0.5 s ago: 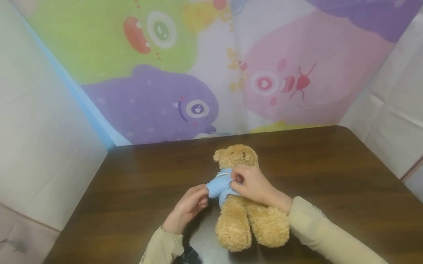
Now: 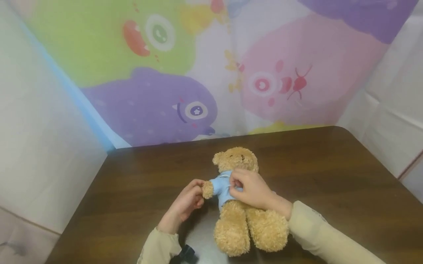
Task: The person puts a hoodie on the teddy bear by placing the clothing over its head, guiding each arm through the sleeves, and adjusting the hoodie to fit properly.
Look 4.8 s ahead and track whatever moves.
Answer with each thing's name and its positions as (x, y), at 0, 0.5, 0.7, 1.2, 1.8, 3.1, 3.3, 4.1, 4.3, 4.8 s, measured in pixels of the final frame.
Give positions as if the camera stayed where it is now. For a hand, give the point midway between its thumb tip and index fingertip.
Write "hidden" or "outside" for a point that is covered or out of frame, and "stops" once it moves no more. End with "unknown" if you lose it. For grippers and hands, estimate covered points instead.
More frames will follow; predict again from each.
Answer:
tan plush teddy bear: (241, 202) (239, 203) (238, 203) (239, 204) (237, 205) (236, 201) (237, 201) (232, 204) (228, 205) (227, 205)
light blue toy hoodie: (228, 187) (228, 189) (227, 189) (231, 191) (234, 189) stops
left hand: (204, 186) (204, 181) (202, 182) (211, 184) (206, 182) (203, 183) (214, 178) (246, 188) (241, 188) (239, 188)
right hand: (230, 184) (221, 181) (221, 182) (213, 194) (214, 204) (259, 183) (259, 187) (251, 181) (253, 187) (248, 189)

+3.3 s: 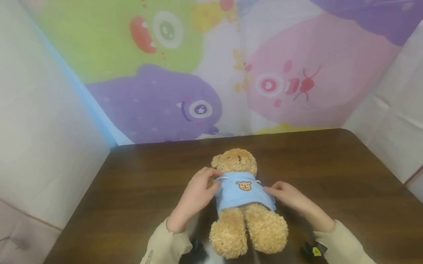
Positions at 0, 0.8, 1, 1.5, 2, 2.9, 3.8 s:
tan plush teddy bear: (241, 202) (236, 205) (233, 206) (232, 206) (231, 205) (232, 206) (235, 206)
left hand: (220, 177) (252, 189) (247, 189) (245, 189) (243, 185) (252, 178) (251, 176)
right hand: (264, 190) (257, 183) (259, 189) (254, 191) (256, 183) (256, 175) (253, 176)

